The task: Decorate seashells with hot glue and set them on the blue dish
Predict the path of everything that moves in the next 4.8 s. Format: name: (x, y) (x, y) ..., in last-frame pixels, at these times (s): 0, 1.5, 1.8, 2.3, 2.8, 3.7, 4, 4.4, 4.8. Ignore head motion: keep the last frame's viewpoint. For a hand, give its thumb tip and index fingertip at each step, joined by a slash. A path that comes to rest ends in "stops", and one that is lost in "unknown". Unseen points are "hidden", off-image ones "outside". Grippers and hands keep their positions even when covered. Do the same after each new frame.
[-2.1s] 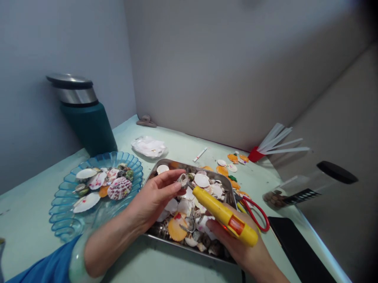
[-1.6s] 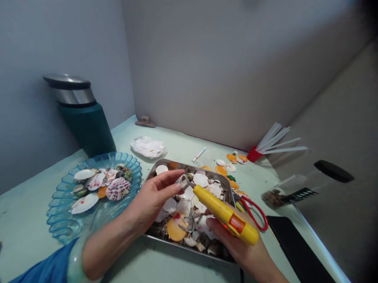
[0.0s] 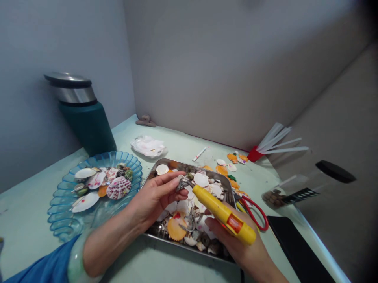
yellow hot glue gun: (223, 215) (224, 219) (225, 219) (227, 223) (225, 218) (229, 213) stops
right hand: (208, 217)/(205, 219) (208, 220)/(206, 222) (208, 222)/(207, 225) (209, 225)/(210, 230) (209, 220)/(208, 225) (213, 215)/(210, 218) stops

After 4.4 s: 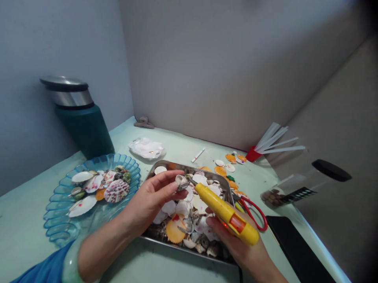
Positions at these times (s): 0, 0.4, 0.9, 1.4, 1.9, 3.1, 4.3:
yellow hot glue gun: (226, 213) (226, 212) (225, 214) (225, 220) (224, 222) (223, 219) (223, 219)
right hand: (210, 217)/(209, 220) (210, 216)/(208, 218) (210, 216)/(207, 219) (208, 222)/(208, 228) stops

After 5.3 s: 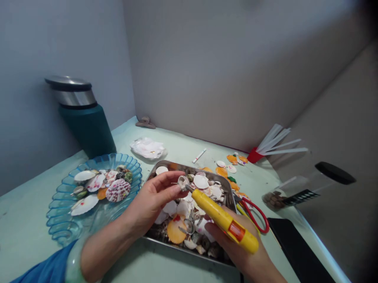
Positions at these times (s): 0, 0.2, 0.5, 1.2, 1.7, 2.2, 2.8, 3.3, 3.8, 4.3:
left hand: (184, 185)/(185, 174) (183, 184)/(184, 175) (183, 185)/(185, 175) (184, 186)/(186, 174) (181, 182)/(185, 174) (183, 182)/(186, 176) (183, 183)/(185, 176) (183, 184)/(184, 176) (183, 184)/(184, 174) (188, 192)/(186, 181)

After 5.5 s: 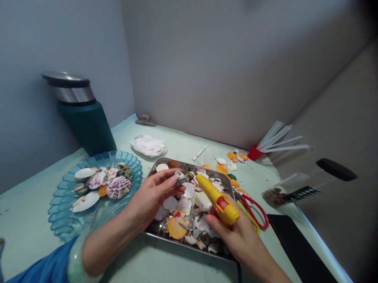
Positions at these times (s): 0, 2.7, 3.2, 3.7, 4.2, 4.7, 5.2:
yellow hot glue gun: (217, 200) (196, 216) stops
small gray spiral seashell: (180, 178) (185, 192) (185, 192) (187, 194) (189, 193) (191, 197) (192, 196)
left hand: (180, 176)/(182, 171) (184, 186)/(187, 185) (183, 186)/(184, 188) (184, 188)/(186, 184) (189, 190)/(191, 184) (192, 197)/(196, 187) (192, 199)/(198, 188)

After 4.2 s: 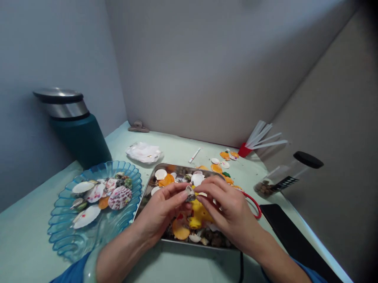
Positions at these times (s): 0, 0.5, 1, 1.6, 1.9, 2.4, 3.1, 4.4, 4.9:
left hand: (190, 192)/(191, 186) (193, 197)/(195, 189) (193, 199)/(198, 189) (192, 198)/(196, 188) (192, 199)/(196, 187) (193, 199)/(197, 189) (191, 198)/(196, 186) (191, 194)/(200, 199) (191, 194)/(200, 195)
right hand: (204, 196)/(194, 195) (201, 198)/(195, 202) (198, 196)/(197, 198) (199, 196)/(197, 197) (200, 196)/(197, 197) (199, 196)/(196, 201) (199, 195)/(192, 192) (197, 206)/(191, 193) (197, 207)/(191, 192)

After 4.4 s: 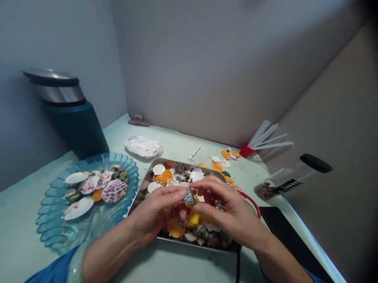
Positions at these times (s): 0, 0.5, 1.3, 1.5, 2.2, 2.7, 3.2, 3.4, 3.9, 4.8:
yellow hot glue gun: (194, 215) (194, 215) (194, 215) (194, 215) (194, 215) (194, 215) (198, 211) (202, 207) (242, 193) (239, 197)
small gray spiral seashell: (189, 197) (190, 197) (189, 198) (190, 198) (172, 186) (116, 172) hidden hidden hidden hidden
left hand: (188, 192)/(199, 198) (188, 192)/(198, 194) (188, 193)/(198, 193) (188, 192)/(198, 194) (171, 193)/(173, 176) (111, 168)/(120, 167) (122, 159)/(131, 155) (149, 172)/(160, 165) (185, 174)/(186, 175) (172, 191)/(178, 187)
right hand: (195, 205)/(189, 190) (195, 206)/(189, 190) (194, 206)/(189, 191) (194, 209)/(190, 186) (208, 194)/(199, 190) (210, 207)/(202, 203) (206, 224)/(202, 205) (216, 215)/(208, 197) (229, 206)/(220, 194) (223, 208)/(217, 197)

